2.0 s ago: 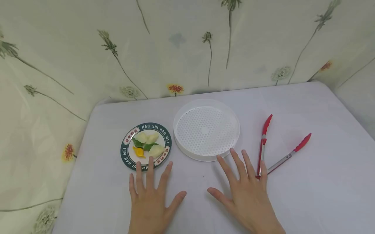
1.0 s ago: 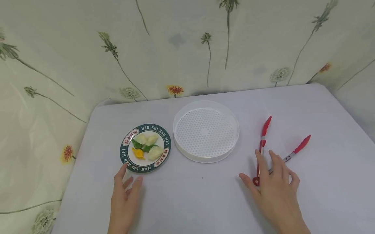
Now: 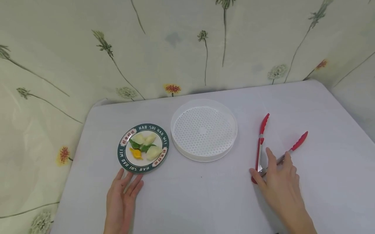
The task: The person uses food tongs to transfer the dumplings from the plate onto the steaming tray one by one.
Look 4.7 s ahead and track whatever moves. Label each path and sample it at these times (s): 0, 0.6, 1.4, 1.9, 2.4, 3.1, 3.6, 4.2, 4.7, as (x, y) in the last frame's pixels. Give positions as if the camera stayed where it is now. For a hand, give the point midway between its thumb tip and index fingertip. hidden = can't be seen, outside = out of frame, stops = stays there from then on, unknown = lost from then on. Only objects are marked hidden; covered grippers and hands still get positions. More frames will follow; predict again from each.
red-tipped metal tongs: (271, 151) (269, 153) (269, 156) (267, 157) (268, 157) (271, 160) (271, 160) (273, 155) (272, 152)
right hand: (264, 160) (262, 167) (272, 162) (276, 165) (275, 161) (279, 161) (274, 159) (277, 155) (275, 152)

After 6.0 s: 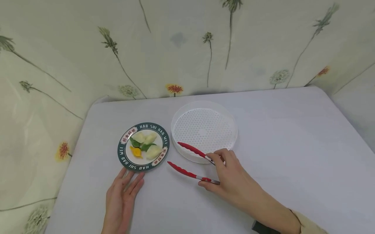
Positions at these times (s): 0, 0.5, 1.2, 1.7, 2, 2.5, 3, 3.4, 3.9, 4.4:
red-tipped metal tongs: (209, 170) (190, 167) (179, 164) (179, 165) (180, 164) (178, 167) (171, 165) (171, 163) (170, 162) (173, 167)
white dumpling: (154, 152) (154, 152) (154, 152) (154, 152) (151, 154) (148, 154) (146, 154) (144, 153) (143, 154) (140, 160)
right hand: (210, 168) (194, 168) (185, 167) (186, 168) (187, 167) (186, 170) (178, 169) (179, 166) (178, 165) (182, 169)

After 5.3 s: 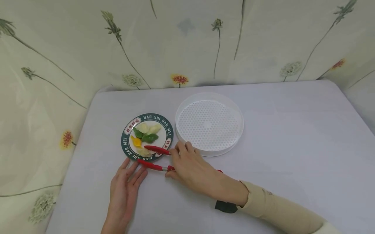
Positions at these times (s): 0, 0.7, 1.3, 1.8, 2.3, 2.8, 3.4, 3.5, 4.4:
red-tipped metal tongs: (170, 161) (169, 158) (193, 148) (223, 140) (223, 140) (221, 142) (207, 142) (202, 143) (174, 148)
white dumpling: (144, 152) (147, 151) (167, 136) (200, 125) (200, 125) (199, 131) stops
right hand: (178, 165) (178, 161) (199, 151) (227, 142) (229, 142) (226, 143) (214, 144) (209, 146) (183, 151)

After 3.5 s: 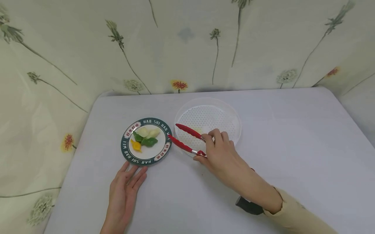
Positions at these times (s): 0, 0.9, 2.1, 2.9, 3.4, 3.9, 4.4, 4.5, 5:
red-tipped metal tongs: (200, 146) (173, 151) (169, 150) (180, 145) (194, 138) (206, 131) stops
green dumpling: (149, 142) (149, 142) (149, 142) (156, 133) (171, 124) (186, 117) (190, 116) (190, 116) (189, 119)
right hand: (207, 149) (182, 154) (180, 153) (190, 148) (203, 142) (214, 135) stops

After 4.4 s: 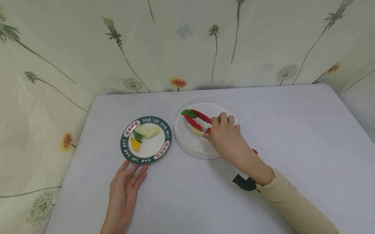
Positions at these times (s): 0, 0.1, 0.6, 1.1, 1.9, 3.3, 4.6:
red-tipped metal tongs: (209, 127) (208, 128) (207, 128) (198, 132) (171, 148) (156, 153) (162, 151)
right hand: (217, 132) (217, 132) (216, 133) (206, 137) (182, 151) (168, 155) (173, 153)

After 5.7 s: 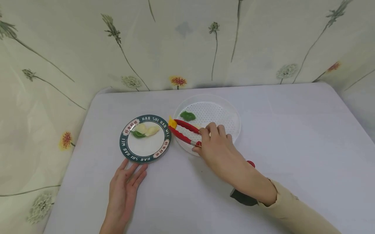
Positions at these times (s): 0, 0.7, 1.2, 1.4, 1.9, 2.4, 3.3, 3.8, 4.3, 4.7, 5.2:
red-tipped metal tongs: (198, 138) (208, 141) (208, 141) (208, 140) (190, 139) (171, 139) (169, 138) (169, 137) (170, 138) (179, 137) (199, 131)
yellow dumpling: (172, 123) (184, 126) (187, 135) stops
white dumpling: (152, 131) (152, 131) (152, 131) (152, 131) (152, 131) (152, 131) (152, 131) (151, 130) (149, 131) (154, 128) (173, 120)
right hand: (206, 144) (217, 146) (217, 146) (216, 145) (199, 145) (182, 143) (181, 141) (181, 140) (182, 141) (189, 141) (209, 136)

